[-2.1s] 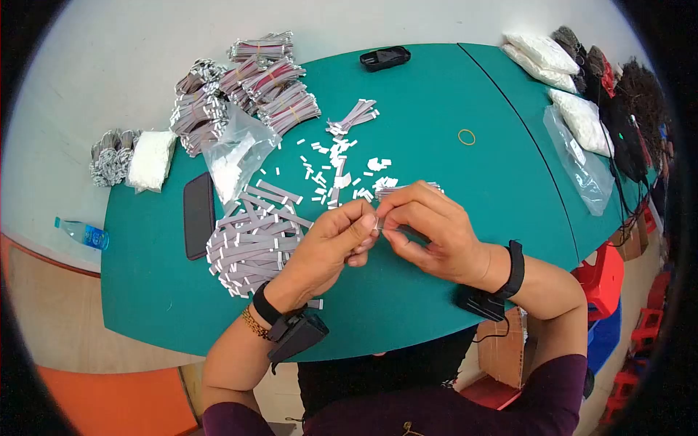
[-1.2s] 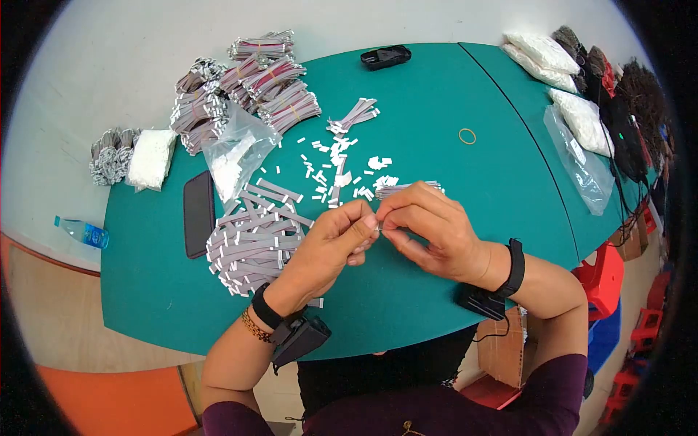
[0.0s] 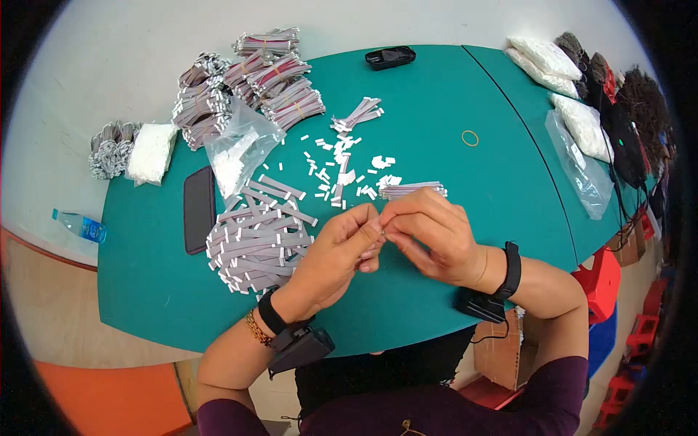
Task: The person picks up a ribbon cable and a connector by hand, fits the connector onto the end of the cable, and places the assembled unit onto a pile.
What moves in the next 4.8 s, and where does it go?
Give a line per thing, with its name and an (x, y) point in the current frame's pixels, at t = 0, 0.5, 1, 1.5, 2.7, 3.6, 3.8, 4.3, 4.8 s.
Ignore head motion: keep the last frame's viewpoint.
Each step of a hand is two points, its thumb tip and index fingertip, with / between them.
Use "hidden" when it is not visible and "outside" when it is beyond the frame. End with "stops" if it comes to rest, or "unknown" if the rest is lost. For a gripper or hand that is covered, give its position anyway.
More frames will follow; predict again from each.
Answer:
grey ribbon cable: (381, 229) (381, 227) (400, 226) (389, 224) (411, 187) (400, 221) (398, 215) (389, 205) (390, 203)
small white connector: (384, 226) (384, 227) (378, 222) (383, 223) (400, 220) (414, 241) hidden hidden hidden
left hand: (383, 216)/(377, 239) (380, 212)/(376, 235) (379, 212)/(369, 229) (383, 214)/(372, 230) (398, 227)/(394, 227) (379, 203)/(385, 198) (380, 204)/(384, 199) (378, 207)/(383, 203) (379, 201)/(386, 196)
right hand: (395, 236)/(397, 225) (397, 234)/(401, 224) (397, 209)/(391, 216) (388, 227)/(397, 244) (420, 163)/(413, 175) (392, 205)/(387, 223) (392, 208)/(387, 222) (390, 214)/(383, 218) (397, 207)/(384, 215)

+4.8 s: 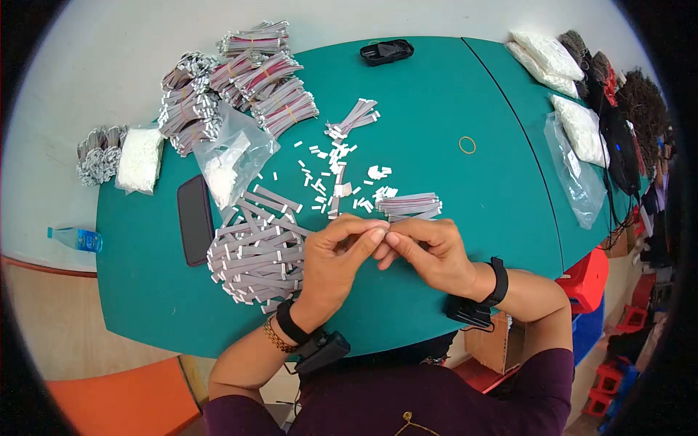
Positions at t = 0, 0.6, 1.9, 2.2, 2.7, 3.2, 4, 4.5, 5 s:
grey ribbon cable: (388, 232) (389, 234) (383, 234) (383, 230) (395, 219) (400, 213) (391, 227) (391, 226) (386, 237)
small white connector: hidden hidden hidden hidden hidden (341, 212) (379, 229) (375, 229) (373, 232)
left hand: (378, 231)/(384, 224) (380, 240)/(384, 230) (373, 232)/(376, 231) (375, 226)/(380, 223) (359, 211)/(367, 208) (335, 213)/(338, 206) (372, 231)/(369, 229) (367, 232)/(376, 222) (365, 230)/(377, 223)
right hand: (394, 237)/(382, 243) (393, 241)/(381, 246) (387, 239)/(382, 253) (390, 232)/(383, 245) (400, 219)/(392, 229) (412, 197)/(403, 209) (399, 229)/(392, 240) (398, 229)/(391, 238) (393, 240)/(390, 252)

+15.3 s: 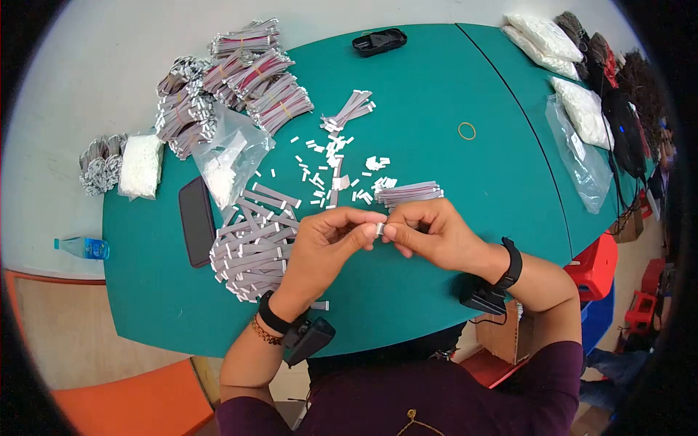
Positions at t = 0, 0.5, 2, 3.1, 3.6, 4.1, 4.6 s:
grey ribbon cable: (385, 230) (380, 237) (355, 220) hidden hidden hidden hidden
grey ribbon cable: hidden hidden hidden (405, 221) (419, 207) (401, 210) (386, 213)
left hand: (373, 226)/(381, 217) (375, 228)/(369, 240) (310, 210)/(306, 233) (326, 217)/(327, 207) (330, 212)/(326, 207) (369, 214)/(367, 206) (378, 224)/(372, 211)
right hand: (389, 230)/(394, 245) (385, 239)/(396, 255) (420, 164)/(415, 178) (414, 223)/(413, 217) (407, 212)/(412, 208) (402, 206)/(402, 209) (394, 217)/(394, 205)

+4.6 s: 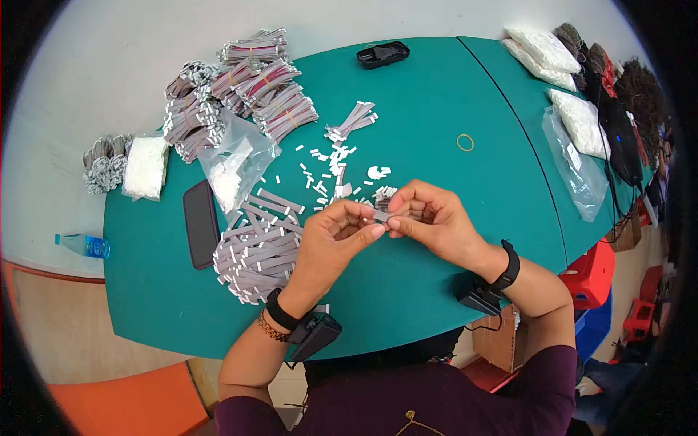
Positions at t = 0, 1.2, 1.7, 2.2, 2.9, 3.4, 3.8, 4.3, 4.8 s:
grey ribbon cable: (387, 219) (396, 239) (397, 239) (396, 243) (398, 244) (399, 244) (389, 234) (388, 225) (386, 230)
right hand: (394, 223)/(394, 211) (389, 227)/(385, 232) (393, 225)/(385, 230) (390, 229)/(387, 239) (390, 231)/(387, 241) (390, 234)/(389, 244) stops

